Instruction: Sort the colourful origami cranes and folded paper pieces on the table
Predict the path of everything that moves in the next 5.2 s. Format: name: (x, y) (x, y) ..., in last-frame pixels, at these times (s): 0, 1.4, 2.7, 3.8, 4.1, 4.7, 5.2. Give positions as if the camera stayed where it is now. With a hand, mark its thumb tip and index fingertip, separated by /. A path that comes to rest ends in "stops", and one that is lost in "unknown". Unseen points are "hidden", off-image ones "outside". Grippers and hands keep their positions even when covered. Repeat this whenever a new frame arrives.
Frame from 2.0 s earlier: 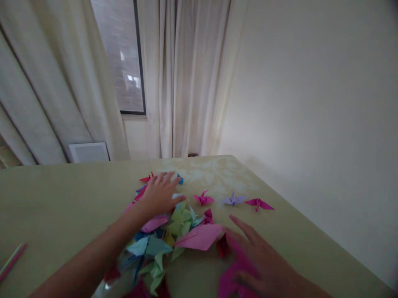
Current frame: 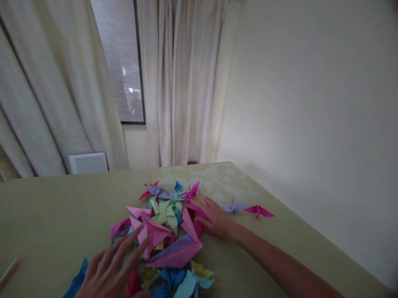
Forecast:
large lavender folded paper: (172, 248) (164, 282) (187, 289) (187, 289) (187, 289) (183, 263) (181, 263)
large pink folded paper: (180, 257) (185, 273) (148, 277) (169, 261) (172, 275) hidden hidden
yellow paper boat: hidden hidden hidden hidden (191, 269) (221, 244) (217, 247)
pale green paper pinwheel: (164, 214) (135, 225) hidden hidden hidden (142, 274) hidden
large magenta folded paper: (198, 217) (165, 230) (173, 210) hidden hidden hidden hidden
pile of colourful origami: (160, 232) (149, 257) (142, 258) outside outside outside outside
left hand: (137, 282)/(144, 243) outside (151, 242)/(157, 224) (161, 297)/(160, 245) (175, 290)/(177, 259) (183, 284)/(184, 264) (183, 282)/(180, 278)
right hand: (197, 217)/(193, 199) (163, 225)/(157, 218) (170, 220)/(168, 198) (193, 255)/(180, 253) (200, 242)/(194, 224) (219, 229)/(211, 221) (217, 238)/(207, 231)

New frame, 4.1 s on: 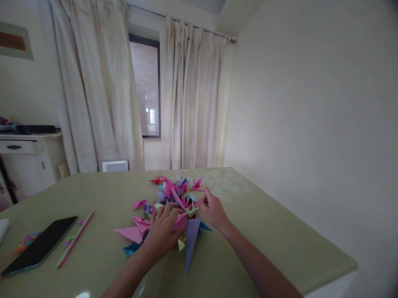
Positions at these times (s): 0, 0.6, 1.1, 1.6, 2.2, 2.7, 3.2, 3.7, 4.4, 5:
large lavender folded paper: (192, 236) (188, 219) (186, 208) (187, 205) (188, 208) (186, 206) (201, 212) (206, 212) (206, 206) (194, 219)
large pink folded paper: (180, 222) hidden hidden hidden (178, 227) (178, 227) (180, 226) (175, 227) (178, 217) (181, 207)
yellow paper boat: (192, 211) (210, 203) (207, 202) (211, 202) stops
left hand: (182, 227)/(184, 215) (187, 225)/(188, 219) (186, 208)/(185, 216) (187, 211)/(184, 201) (181, 210)/(178, 209) (180, 208)/(174, 199) (185, 212)/(186, 217) (165, 230)/(169, 227) unknown
right hand: (197, 201)/(194, 193) (210, 195)/(206, 195) (207, 198)/(203, 200) (190, 219)/(188, 221) (198, 207)/(196, 216) (199, 208)/(199, 207) (212, 198)/(211, 194) (215, 195)/(216, 195) (218, 195)/(216, 195) (205, 202)/(201, 203)

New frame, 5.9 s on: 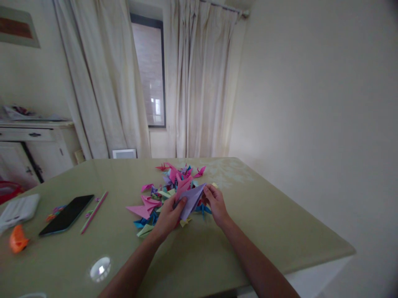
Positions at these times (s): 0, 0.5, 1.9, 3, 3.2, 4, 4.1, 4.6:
large lavender folded paper: (192, 199) (192, 201) (210, 187) (198, 186) (199, 183) (208, 183) (206, 184) (202, 189)
left hand: (187, 197)/(187, 200) (186, 201)/(188, 198) (181, 195)/(184, 192) (185, 200)/(184, 188) (185, 202)/(185, 189) (183, 200)/(188, 192) (182, 198)/(187, 192) (179, 199)/(184, 188)
right hand: (203, 187)/(202, 193) (196, 192)/(198, 196) (212, 187)/(213, 187) (196, 204)/(190, 199) (196, 201)/(193, 199) (200, 192)/(206, 186) (199, 194)/(202, 189) (194, 198)/(196, 198)

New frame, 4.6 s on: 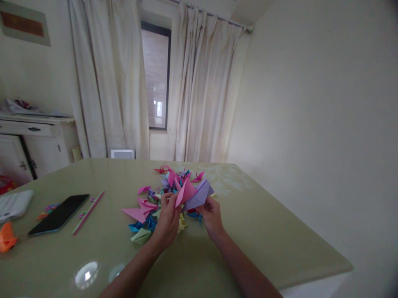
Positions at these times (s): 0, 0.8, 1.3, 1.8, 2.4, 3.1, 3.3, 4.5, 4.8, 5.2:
large lavender folded paper: (201, 195) (200, 197) (200, 197) (199, 198) (197, 199) (204, 198) (204, 196) (248, 202) stops
large pink folded paper: (185, 193) (191, 196) (190, 195) (189, 196) (188, 197) (195, 201) (197, 198) hidden hidden hidden
blue origami crane: (195, 216) hidden hidden hidden hidden hidden hidden (214, 234) (199, 231) (199, 231)
left hand: (177, 204)/(183, 193) (183, 207)/(188, 191) (181, 205)/(188, 194) (181, 205)/(187, 194) (182, 206)/(188, 192) (191, 216)/(191, 193) (188, 211)/(194, 196) (207, 232)/(213, 227) (192, 234)/(203, 215) (173, 232)/(184, 224)
right hand: (193, 204)/(195, 203) (189, 207)/(189, 208) (190, 206)/(188, 209) (190, 206)/(189, 211) (188, 209)/(187, 213) (186, 210)/(185, 216) (190, 205)/(188, 211) (214, 189)/(212, 184) (213, 196)/(212, 194) (210, 189)/(208, 191)

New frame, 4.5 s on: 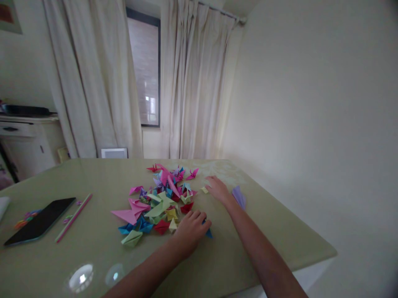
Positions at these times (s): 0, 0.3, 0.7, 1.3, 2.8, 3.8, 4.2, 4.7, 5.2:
blue origami crane: (208, 231) (193, 229) (193, 229) (193, 229) (210, 221) (259, 218) stops
yellow paper boat: (205, 190) (206, 192) (203, 186) (204, 200) (182, 240) stops
yellow paper boat: (173, 226) (174, 226) (174, 226) (184, 210) (181, 255) (178, 256) stops
red paper boat: (162, 227) hidden hidden hidden (163, 226) (185, 229) stops
red paper boat: (187, 208) (187, 208) (187, 208) (187, 208) (187, 208) (184, 209) (189, 210) (193, 207) (196, 226)
left hand: (201, 229)/(207, 224) (185, 233)/(196, 213) (166, 232)/(178, 223) (184, 211)/(186, 206) (175, 246)/(178, 235) (172, 224)/(172, 227) (180, 219)/(186, 225) (170, 218)/(174, 216) (174, 214)/(174, 216)
right hand: (208, 186)/(206, 181) (208, 193)/(206, 191) (202, 187)/(201, 189) (197, 192)/(193, 194) (214, 221)/(213, 224) (185, 212)/(184, 207) (188, 215)/(186, 211) (193, 211)/(194, 206) (193, 212)/(193, 210)

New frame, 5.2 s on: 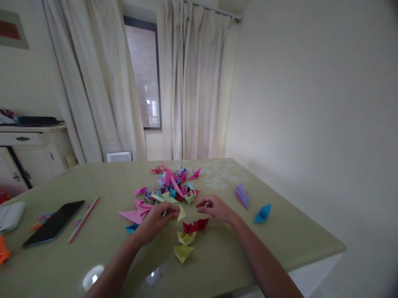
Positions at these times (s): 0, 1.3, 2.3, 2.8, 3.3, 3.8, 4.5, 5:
yellow paper boat: (180, 213) (181, 228) stops
pale green origami crane: (190, 198) (209, 185) (279, 214) stops
green paper boat: hidden (159, 194) (175, 203) (179, 207) (206, 235) stops
pale green paper pinwheel: (166, 199) (166, 199) (166, 199) (166, 199) (165, 203) (155, 196) (160, 187) (216, 192)
left hand: (177, 212)/(178, 215) (163, 193)/(161, 195) (179, 205)/(180, 195) (183, 211)/(187, 200) (159, 203)/(166, 196) (153, 197)/(158, 195) (158, 194)/(160, 187) (171, 211)/(177, 209)
right hand: (196, 211)/(196, 209) (218, 180)/(219, 184) (271, 210)/(273, 207) (183, 209)/(182, 208) (210, 230)/(207, 232) (184, 207)/(183, 212) (177, 183)/(177, 179) (220, 189)/(217, 189)

